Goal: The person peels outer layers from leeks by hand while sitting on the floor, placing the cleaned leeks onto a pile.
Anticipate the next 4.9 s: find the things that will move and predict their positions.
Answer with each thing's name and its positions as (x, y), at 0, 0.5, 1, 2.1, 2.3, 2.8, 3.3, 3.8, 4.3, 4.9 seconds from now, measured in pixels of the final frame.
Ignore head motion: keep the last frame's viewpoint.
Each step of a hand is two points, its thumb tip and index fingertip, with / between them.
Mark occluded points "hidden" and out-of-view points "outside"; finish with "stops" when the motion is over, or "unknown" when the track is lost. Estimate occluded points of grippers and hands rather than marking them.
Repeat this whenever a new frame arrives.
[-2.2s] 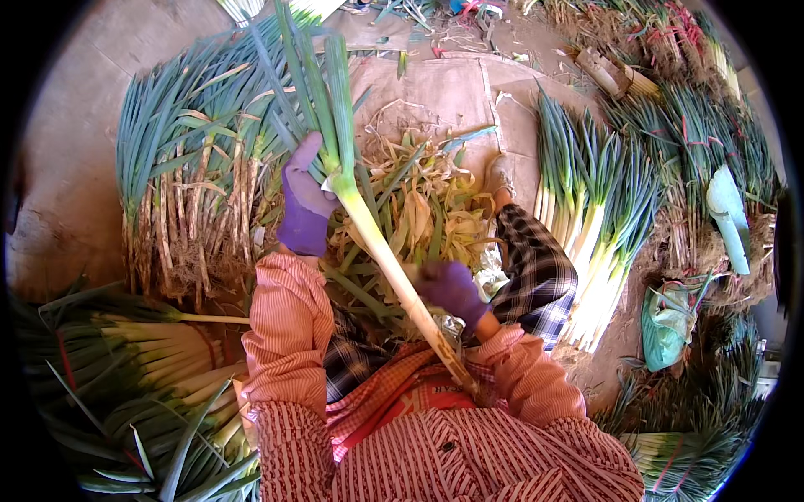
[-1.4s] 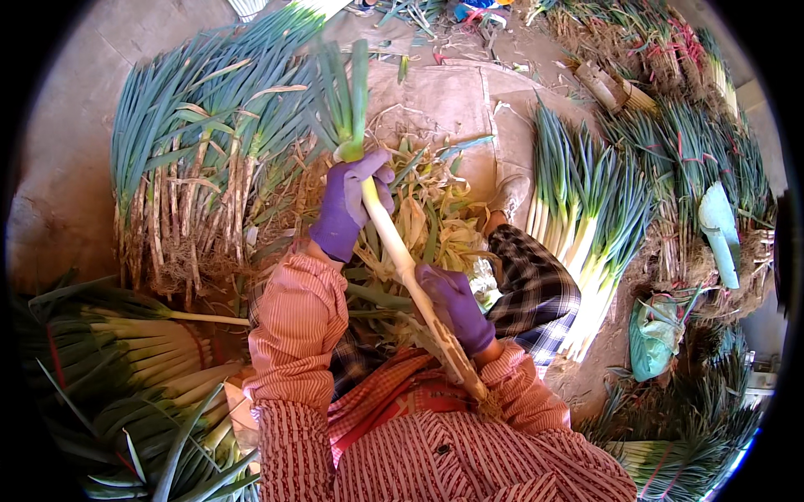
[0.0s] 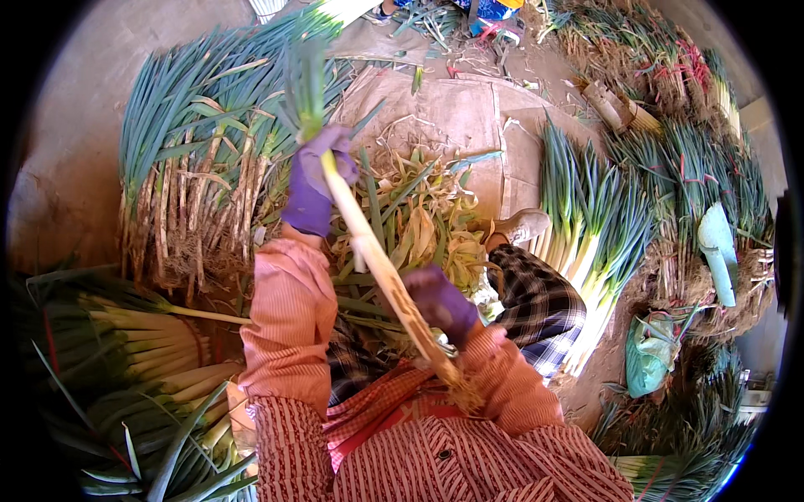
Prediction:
long leek with green leaves: (345, 201) (339, 195) (321, 217) (316, 191) (324, 181) (334, 185) (308, 170) (542, 148) hidden hidden
left hand: (338, 129)/(348, 132) (334, 132)/(335, 136) (297, 130)/(303, 129) (310, 132)/(311, 138) (325, 144)/(321, 144) (331, 138)/(323, 142) (298, 133)/(298, 130) (483, 214)/(485, 175) (382, 245)/(376, 238) (274, 232)/(271, 235)
right hand: (419, 309)/(390, 300) (358, 256)/(358, 237) (428, 288)/(429, 282) (414, 282)/(420, 249) (362, 283)/(379, 222) (370, 245)/(387, 244) (431, 294)/(432, 292) (532, 323)/(515, 300) (567, 351)/(579, 348) (569, 258)/(572, 256)

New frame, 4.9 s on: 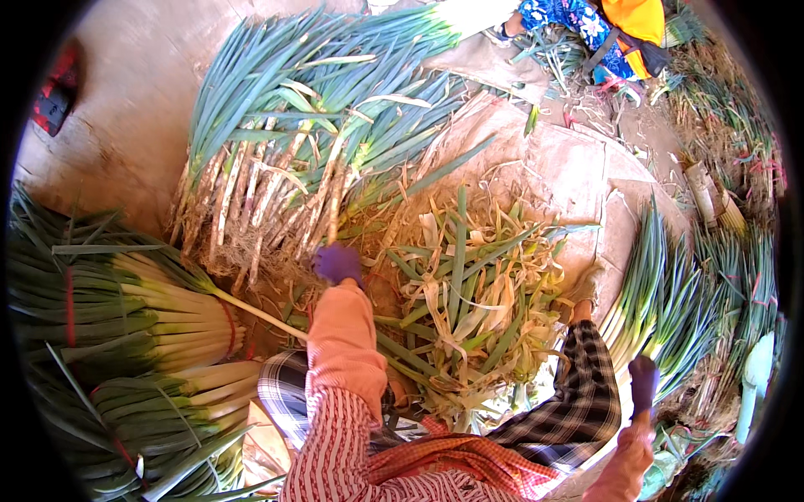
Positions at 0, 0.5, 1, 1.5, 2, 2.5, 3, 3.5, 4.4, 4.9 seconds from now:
slender leek with green leaves: (339, 182) (462, 257) (525, 352) (516, 341) (505, 336) (489, 344) (484, 339) (490, 341) (485, 345) (448, 295)
left hand: (344, 250)/(339, 251) (447, 326)/(450, 321) (513, 318)/(517, 317) (514, 321)/(515, 315) (474, 349)/(479, 343) (497, 286)/(500, 290) (489, 295)/(490, 296) (492, 297)/(493, 304) (489, 296)/(496, 283) (436, 214)/(443, 216)
right hand: (629, 366)/(631, 363) (475, 313)/(463, 308) (525, 442)/(492, 425) (527, 416)/(493, 412) (511, 420)/(500, 427) (502, 326)/(497, 332) (501, 409)/(503, 409) (535, 291)/(542, 306) (469, 372)/(452, 369) (485, 385)/(462, 377)

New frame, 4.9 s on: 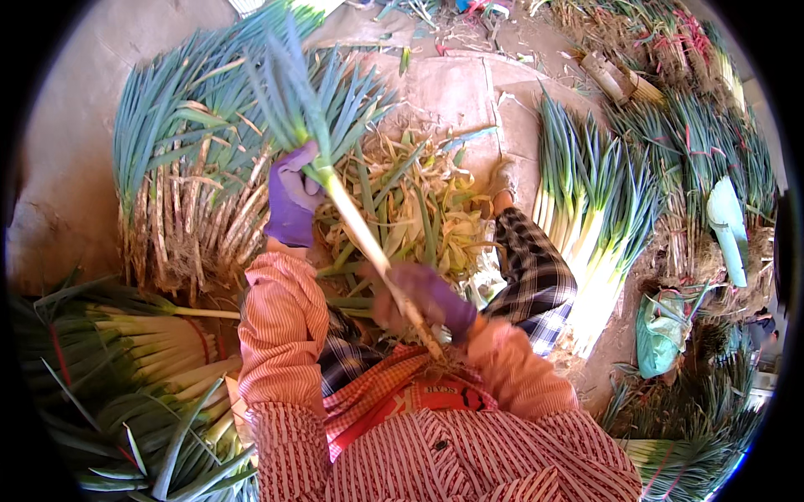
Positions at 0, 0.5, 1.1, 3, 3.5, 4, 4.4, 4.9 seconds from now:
slender leek with green leaves: (344, 205) (311, 200) (296, 196) hidden hidden hidden hidden hidden
thick curved leek with green leaves: (308, 185) (308, 185) (308, 185) (308, 185) (313, 184) (400, 169) (425, 217) (399, 235)
left hand: (310, 142)/(318, 142) (292, 129)/(301, 138) (257, 128)/(267, 134) (405, 244)/(396, 234) (311, 229)/(302, 227) (384, 168)/(392, 178) (409, 197)/(410, 217) (373, 182)/(376, 207)
right hand: (402, 266)/(384, 272) (439, 356)/(432, 350) (400, 293)/(395, 272) (559, 298)/(560, 300) (588, 264)/(589, 268) (417, 252)/(417, 233) (447, 316)/(449, 293) (456, 339)/(456, 304)

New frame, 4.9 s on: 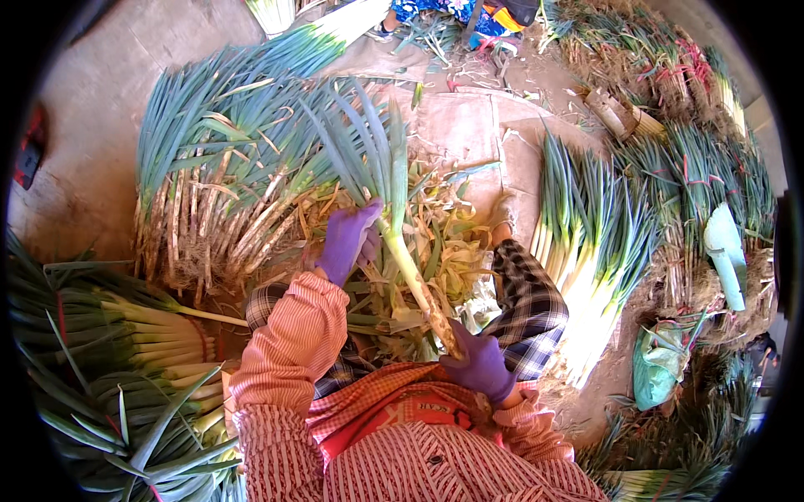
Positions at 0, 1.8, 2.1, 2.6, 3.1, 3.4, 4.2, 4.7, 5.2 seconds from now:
thick curved leek with green leaves: (396, 245) (381, 231) (381, 232) (380, 230) (398, 226) (378, 223) (394, 230) (385, 230) (351, 220)
left hand: (379, 202)/(380, 226) (366, 183)/(369, 187) (370, 187)/(380, 201) (363, 185)/(376, 190) (371, 211)/(377, 211) (331, 197)/(334, 205) (369, 169)/(386, 181) (379, 181)/(386, 182) (319, 147)/(332, 149)
right hand: (447, 353)/(448, 318) (400, 243)/(401, 247) (392, 235)/(390, 241) (427, 321)/(426, 317) (424, 290)/(412, 290) (411, 288)/(404, 288) (413, 251)/(397, 260) (391, 277)/(391, 284) (412, 265)/(386, 260)

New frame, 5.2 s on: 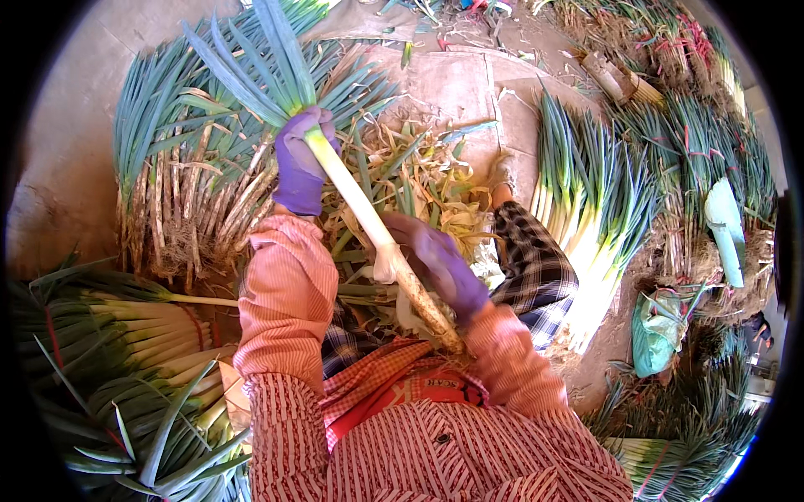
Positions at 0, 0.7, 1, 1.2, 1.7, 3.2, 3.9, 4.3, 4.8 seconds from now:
thick curved leek with green leaves: (347, 186) (307, 189) (308, 187) (324, 175) (319, 179) (307, 165) (311, 175) (304, 185) (298, 185)
left hand: (308, 108)/(322, 109) (287, 109)/(298, 106) (293, 110)/(304, 101) (324, 113)/(335, 101) (309, 111)/(331, 94) (314, 115)/(315, 102) (315, 115)/(312, 105) (305, 119)/(296, 111) (293, 113)/(285, 107)
right hand: (420, 234)/(389, 229) (465, 379)/(453, 373) (445, 292)/(455, 276) (343, 247)/(358, 236) (351, 218)/(348, 231) (337, 253)/(362, 247) (338, 276)/(371, 263) (386, 295)/(402, 292) (416, 275)/(422, 275)

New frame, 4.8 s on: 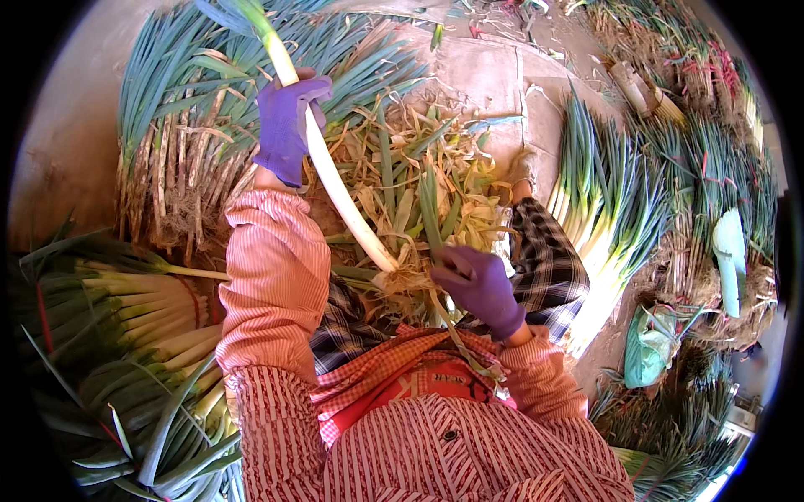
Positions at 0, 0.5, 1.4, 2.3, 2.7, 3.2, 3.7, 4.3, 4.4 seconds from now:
thick curved leek with green leaves: (320, 161) (321, 154) (298, 152) (314, 151) (324, 142) (316, 144) (323, 130) (364, 157) (375, 161)
left hand: (324, 81)/(314, 74) (318, 76)/(323, 68) (288, 76)/(296, 64) (301, 72)/(320, 55) (319, 74)/(327, 67) (297, 79)/(319, 53) (274, 64)/(327, 56) (335, 71)/(363, 80) (350, 69)/(375, 83)
right hand: (439, 269)/(445, 269) (417, 254)/(413, 250) (451, 308)/(448, 303) (419, 317)/(438, 318) (382, 264)/(412, 259) (401, 236)/(390, 240) (370, 268)/(376, 263) (414, 258)/(380, 245) (408, 249)/(381, 243)

